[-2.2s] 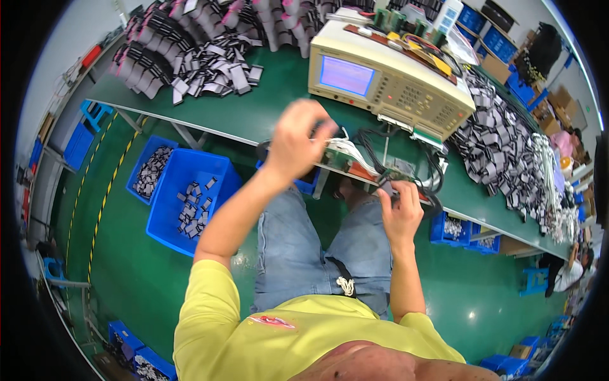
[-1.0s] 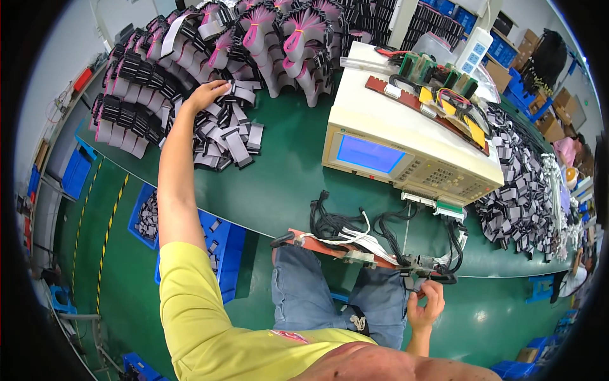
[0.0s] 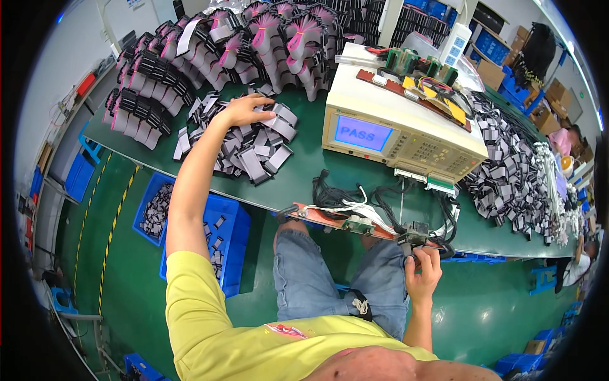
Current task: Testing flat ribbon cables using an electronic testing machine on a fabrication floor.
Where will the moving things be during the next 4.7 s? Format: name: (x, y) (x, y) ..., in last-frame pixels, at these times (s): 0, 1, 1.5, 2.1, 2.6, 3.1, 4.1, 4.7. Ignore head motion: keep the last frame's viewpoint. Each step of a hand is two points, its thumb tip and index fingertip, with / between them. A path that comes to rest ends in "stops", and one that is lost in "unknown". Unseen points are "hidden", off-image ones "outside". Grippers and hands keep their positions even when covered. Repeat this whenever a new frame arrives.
pile of loose grey ribbon cables: (238, 135) (252, 129) (253, 131) (260, 130) (250, 128) stops
grey ribbon cable with black connectors: (408, 250) (409, 249) (408, 250) (409, 249) (401, 243) (419, 276) hidden hidden
grey ribbon cable with black connectors: hidden hidden hidden hidden (296, 150) (300, 255) (393, 280) (395, 258)
left hand: (272, 116)/(271, 100) (303, 163)/(285, 138) (191, 135)/(171, 131) (267, 142)/(260, 124) (296, 151)/(295, 148) (298, 258)/(290, 261) (385, 285)/(392, 270) (380, 262)/(375, 256)
right hand: (410, 258)/(415, 252) (411, 257)/(415, 251) (409, 258)/(414, 252) (409, 258)/(415, 253) (398, 251)/(406, 252) (414, 281)/(425, 288) (406, 286)/(408, 278) (408, 263)/(415, 256)

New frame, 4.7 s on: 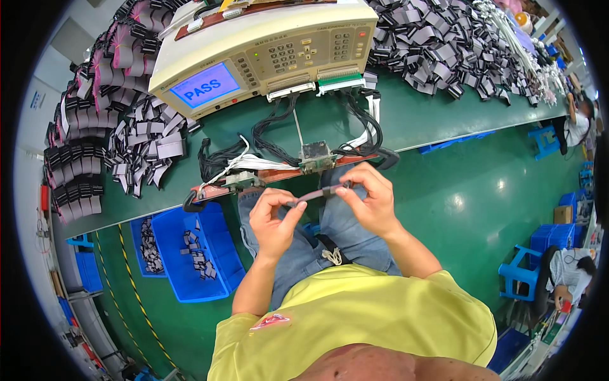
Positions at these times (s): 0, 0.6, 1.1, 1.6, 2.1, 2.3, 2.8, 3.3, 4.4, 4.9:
grey ribbon cable with black connectors: (317, 194) (311, 182) (312, 178) (308, 198) (309, 178) (306, 176) (306, 174) (321, 178) (322, 178) (317, 173)
left hand: (304, 206)/(292, 202) (302, 200)/(290, 191) (301, 196)/(289, 185) (305, 203)/(300, 194) (309, 186)/(302, 176) (309, 185)/(302, 176) (306, 176)/(297, 174) (227, 160)/(219, 155) (198, 147)/(186, 136) (204, 144)/(191, 139)
right hand: (336, 194)/(341, 183) (335, 174)/(343, 167) (336, 169)/(342, 165) (314, 201)/(321, 184) (311, 183)/(317, 179) (310, 181)/(316, 178) (309, 175)/(317, 174) (326, 184)/(332, 175) (329, 186)/(330, 176) (320, 188)/(332, 185)

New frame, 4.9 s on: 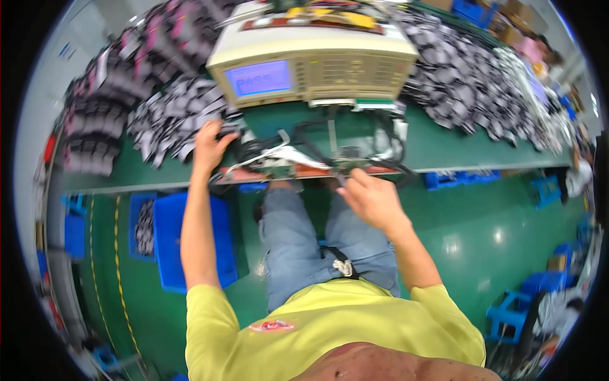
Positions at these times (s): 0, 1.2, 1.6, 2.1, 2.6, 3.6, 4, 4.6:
grey ribbon cable with black connectors: (229, 129) (245, 150) (335, 240) (340, 244) (338, 241) (335, 179) stops
left hand: (234, 136)/(222, 129) (257, 164)/(250, 158) (346, 249)/(340, 243) (347, 254)/(342, 245) (334, 252)/(332, 242) (320, 183)/(315, 171) (318, 181)/(313, 168) (319, 189)/(317, 177)
right hand: (341, 193)/(352, 192) (377, 199)/(376, 187) (339, 239)/(338, 231) (347, 244)/(348, 236) (353, 234)/(349, 226) (356, 178)/(364, 171) (355, 174)/(363, 171) (347, 182)/(359, 173)

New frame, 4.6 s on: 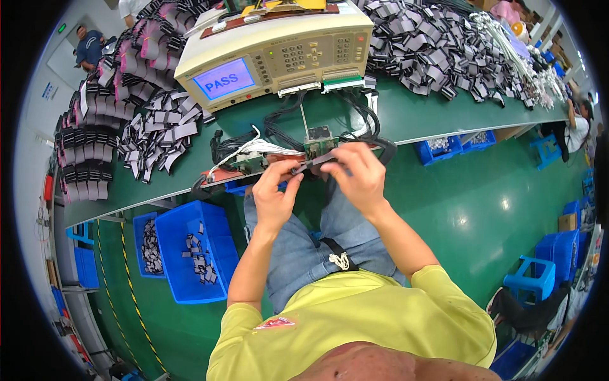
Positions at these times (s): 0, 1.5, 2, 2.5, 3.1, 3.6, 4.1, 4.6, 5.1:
grey ribbon cable with black connectors: (316, 161) (311, 160) (311, 160) (324, 169) (318, 164) (324, 161) (357, 184) hidden hidden
grey ribbon cable with black connectors: hidden hidden hidden (199, 118) (209, 123) (206, 116) (204, 120) (205, 119) (182, 98)
left hand: (300, 175)/(295, 163) (310, 166)/(303, 157) (310, 162)/(304, 158) (212, 120)/(205, 116) (209, 132)/(200, 128) (212, 122)/(200, 120) (205, 127)/(199, 120) (206, 127)/(207, 118) (179, 112)/(186, 95)
right hand: (325, 163)/(335, 153) (313, 162)/(319, 159) (313, 157)/(324, 161) (322, 174)/(329, 163) (319, 175)/(329, 166) (327, 175)/(340, 171) (365, 194)/(383, 195) (433, 72)/(440, 57) (405, 120)/(403, 117)

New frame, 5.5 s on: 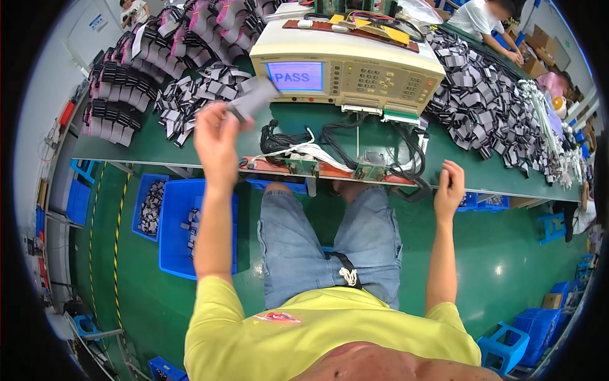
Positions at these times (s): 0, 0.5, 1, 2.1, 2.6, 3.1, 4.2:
grey ribbon cable with black connectors: (252, 99) (359, 207) (359, 209) (365, 185) (363, 180) (363, 178) (352, 182)
left hand: (231, 116)/(226, 106) (337, 215)/(336, 195) (351, 221)/(350, 206) (350, 192)/(342, 180) (346, 187)/(342, 172) (346, 187)/(341, 173) (351, 190)/(350, 175)
right hand: (444, 173)/(442, 168) (374, 208)/(373, 187) (363, 210)/(365, 190) (378, 189)/(387, 179) (376, 182)/(387, 177) (375, 180)/(387, 178) (351, 189)/(357, 184)

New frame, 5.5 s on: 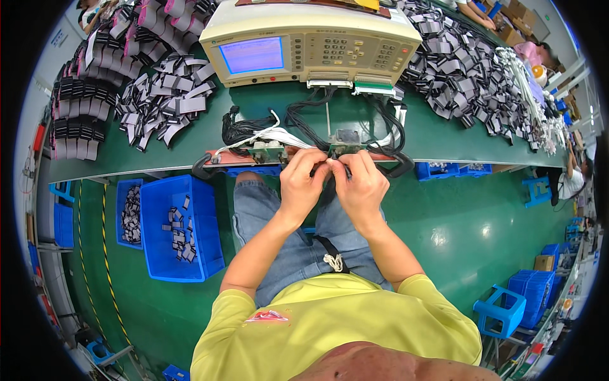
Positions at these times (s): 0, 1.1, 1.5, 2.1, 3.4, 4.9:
grey ribbon cable with black connectors: (330, 160) (340, 163) (339, 164) (343, 172) hidden hidden
grey ribbon cable with black connectors: hidden (194, 93) (215, 99) (221, 97) (318, 211) (335, 214)
left hand: (326, 163)/(323, 156) (191, 107)/(184, 91) (229, 105)/(224, 102) (231, 104)/(222, 102) (318, 215)/(327, 211) (324, 221)/(321, 211)
right hand: (333, 160)/(341, 162) (335, 171)/(348, 163) (335, 174)/(350, 172) (336, 195)/(350, 200) (334, 221)/(334, 208) (350, 218)/(345, 197)

